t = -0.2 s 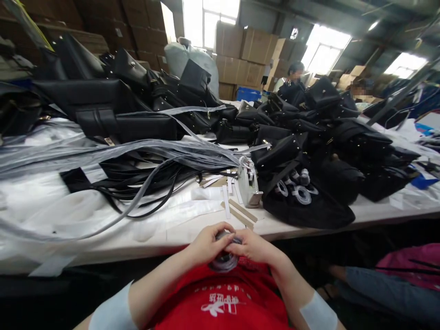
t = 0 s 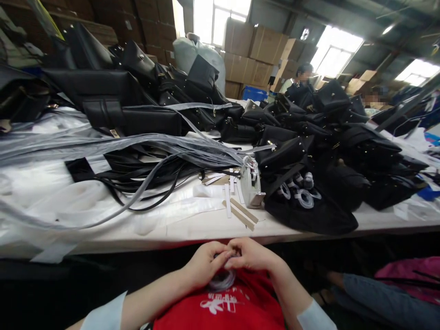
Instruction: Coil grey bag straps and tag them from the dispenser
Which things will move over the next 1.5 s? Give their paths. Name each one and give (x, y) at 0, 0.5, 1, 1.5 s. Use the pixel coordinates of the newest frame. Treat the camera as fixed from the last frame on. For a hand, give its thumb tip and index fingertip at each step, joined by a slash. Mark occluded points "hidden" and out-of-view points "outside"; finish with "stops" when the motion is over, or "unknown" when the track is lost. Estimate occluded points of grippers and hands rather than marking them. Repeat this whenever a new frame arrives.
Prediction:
right hand: (226, 256)/(226, 254) (240, 216)/(240, 217) (245, 212)/(244, 213) (252, 216)/(250, 218)

